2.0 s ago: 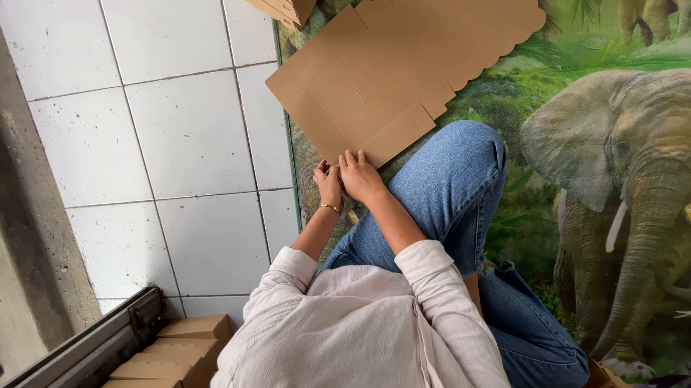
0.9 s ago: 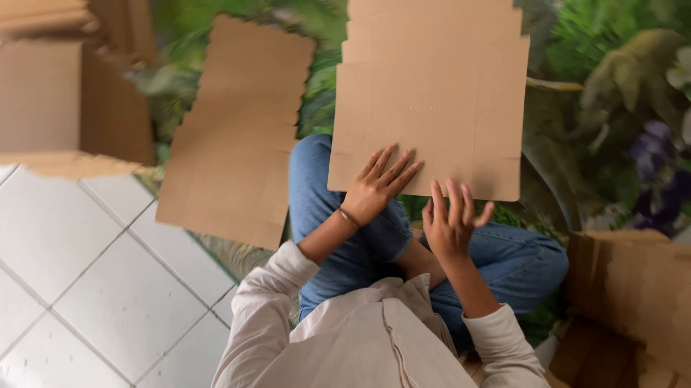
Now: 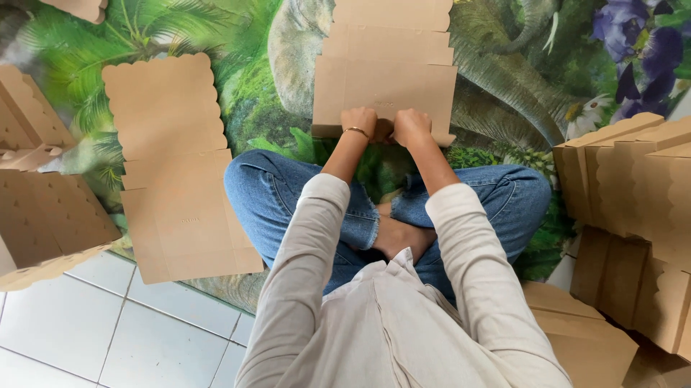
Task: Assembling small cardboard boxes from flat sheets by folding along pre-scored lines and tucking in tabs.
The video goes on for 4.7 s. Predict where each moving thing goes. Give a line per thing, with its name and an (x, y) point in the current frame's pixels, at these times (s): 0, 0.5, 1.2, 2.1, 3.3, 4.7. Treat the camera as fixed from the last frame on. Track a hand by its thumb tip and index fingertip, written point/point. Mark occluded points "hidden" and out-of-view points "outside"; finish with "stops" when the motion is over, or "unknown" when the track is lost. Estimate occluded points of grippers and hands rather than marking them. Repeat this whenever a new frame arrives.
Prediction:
brown cardboard box blank with scalloped lid: (389, 48) (387, 44) (386, 48) (427, 71) (404, 85) (410, 79)
left hand: (368, 121)/(370, 126) (319, 118)/(318, 109) (396, 147)/(395, 145) (340, 127)/(344, 123) (349, 112)/(330, 109) (366, 117)/(345, 90)
right hand: (398, 133)/(402, 135) (424, 144)/(443, 123) (412, 171)/(407, 138) (398, 137)/(389, 131) (432, 124)/(487, 97) (403, 136)/(421, 116)

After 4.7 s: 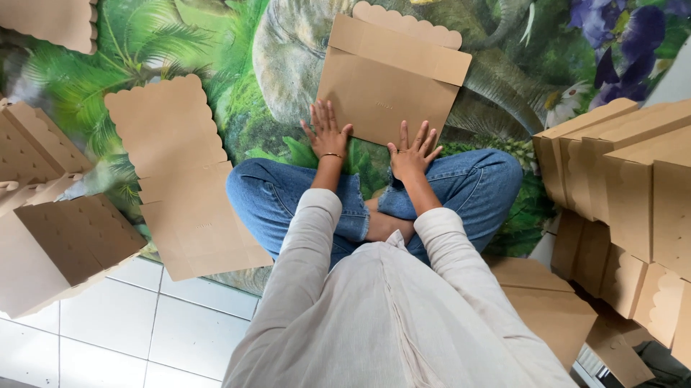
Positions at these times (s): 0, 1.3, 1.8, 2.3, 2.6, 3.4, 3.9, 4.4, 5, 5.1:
brown cardboard box blank with scalloped lid: (391, 86) (371, 84) (401, 94) (403, 85) (407, 84) (404, 79) (403, 76) (406, 74) (409, 81) (411, 81)
left hand: (353, 124)/(330, 101) (301, 108)/(342, 93) (298, 113)/(297, 99) (346, 140)/(346, 136) (354, 122)/(353, 128) (327, 128)/(335, 125) (344, 125)/(337, 121) (358, 121)/(324, 116) (319, 129)/(302, 125) (313, 128)/(307, 123)
right hand: (388, 142)/(404, 121) (357, 195)/(344, 190) (361, 162)/(348, 136) (371, 141)/(364, 133) (369, 127)/(368, 132) (390, 136)/(386, 128) (376, 126)/(389, 124) (362, 120)/(399, 108) (390, 129)/(388, 115) (369, 153)/(353, 122)

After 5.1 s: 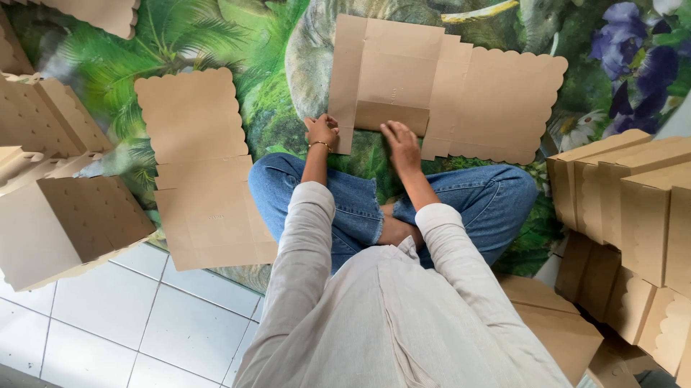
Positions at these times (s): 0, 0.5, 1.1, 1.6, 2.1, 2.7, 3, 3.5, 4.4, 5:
brown cardboard box blank with scalloped lid: (441, 92) (434, 86) (431, 86) (371, 84) (370, 82) (372, 81) (372, 80) (339, 78) stops
left hand: (339, 129)/(334, 124) (321, 125)/(328, 122) (328, 122)/(323, 119) (276, 106)/(251, 91) (357, 145)/(358, 127) (365, 130)/(355, 126) (368, 127)/(358, 125) (337, 129)/(338, 127) (367, 133)/(363, 135) (385, 136)/(382, 126)
right hand: (393, 157)/(382, 125) (348, 126)/(347, 123) (343, 127)/(361, 108) (377, 156)/(378, 137) (372, 150)/(370, 134) (375, 132)/(387, 132) (373, 136)/(393, 119) (381, 146)/(380, 141) (407, 146)/(407, 144) (399, 138)/(409, 136)

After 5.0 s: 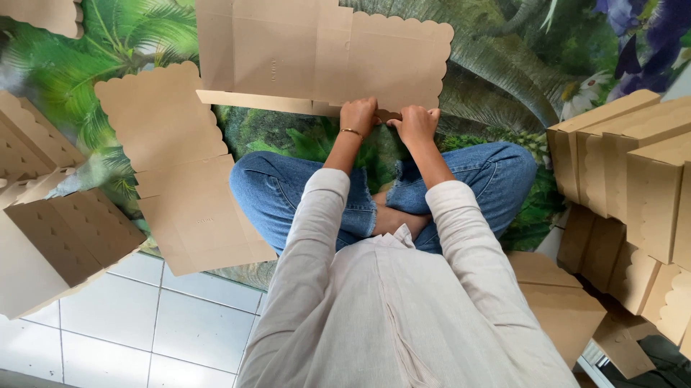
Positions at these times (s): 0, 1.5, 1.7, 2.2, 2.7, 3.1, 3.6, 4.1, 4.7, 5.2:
brown cardboard box blank with scalloped lid: (324, 59) (320, 61) (355, 65) (386, 29) (383, 38) (380, 40) (380, 41) (376, 40) (388, 45) (420, 77)
left hand: (376, 121)/(372, 110) (347, 175)/(336, 145) (343, 181)/(330, 147) (356, 136)/(354, 114) (356, 148)/(358, 139) (348, 134)/(348, 137) (345, 137)/(335, 128) (358, 141)/(337, 124) (351, 128)/(325, 116) (344, 130)/(338, 111)
right hand: (392, 122)/(402, 120) (409, 161)/(399, 155) (399, 171)/(398, 173) (384, 144)/(383, 143) (379, 140)/(379, 138) (382, 135)/(383, 136) (400, 136)/(424, 116) (374, 141)/(391, 116) (386, 158)/(373, 141) (370, 137)/(369, 135)

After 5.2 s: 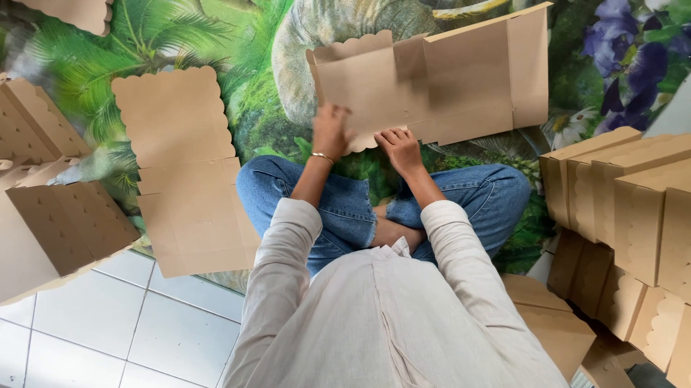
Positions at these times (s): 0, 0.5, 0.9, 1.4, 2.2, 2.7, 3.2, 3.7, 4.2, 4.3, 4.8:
brown cardboard box blank with scalloped lid: (428, 86) (430, 84) (427, 85) (427, 84) (430, 85) (400, 96) (395, 94) (391, 89) (349, 95) stops
left hand: (353, 132)/(349, 113) (356, 139)/(356, 134) (361, 135)/(350, 129) (340, 139)/(326, 127) (367, 132)/(372, 126) (340, 125)/(341, 123) (377, 136)/(366, 131) (375, 120)/(366, 117) (343, 129)/(344, 125) (340, 133)/(346, 131) (350, 134)/(349, 132)
right hand: (377, 140)/(377, 137) (376, 130)/(378, 129) (377, 126)/(386, 120) (393, 125)/(410, 117) (405, 145)/(417, 114) (387, 148)/(383, 134) (393, 133)/(396, 128) (388, 145)/(402, 109) (384, 167)/(382, 140) (390, 155)/(385, 139) (401, 149)/(393, 141)

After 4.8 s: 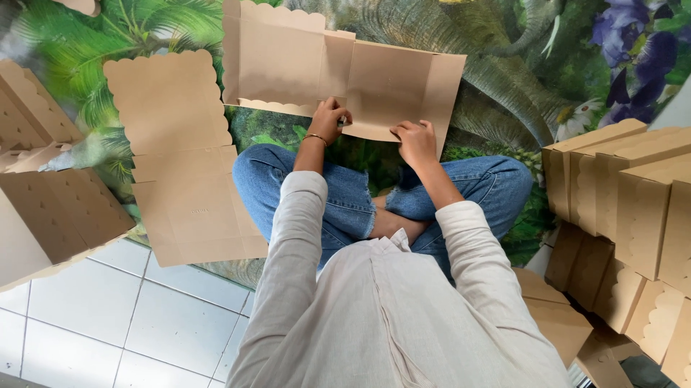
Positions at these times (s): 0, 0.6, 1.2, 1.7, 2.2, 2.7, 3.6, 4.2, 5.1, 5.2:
brown cardboard box blank with scalloped lid: (345, 80) (345, 78) (346, 77) (346, 77) (331, 53) (333, 53) (329, 51) (329, 59) (384, 55) (383, 55)
left hand: (348, 125)/(347, 122) (365, 127)/(349, 122) (378, 123)/(347, 117) (355, 123)/(341, 114) (386, 140)/(396, 117) (385, 135)/(396, 118) (396, 124)/(391, 120) (379, 112)/(360, 121) (327, 131)/(314, 119) (323, 133)/(307, 111)
right hand: (400, 140)/(392, 132) (393, 130)/(409, 128) (384, 126)/(423, 113) (413, 136)/(441, 132) (401, 163)/(410, 128) (402, 145)/(403, 131) (407, 129)/(424, 132) (395, 158)/(395, 153) (418, 172)/(407, 133) (408, 168)/(410, 132)

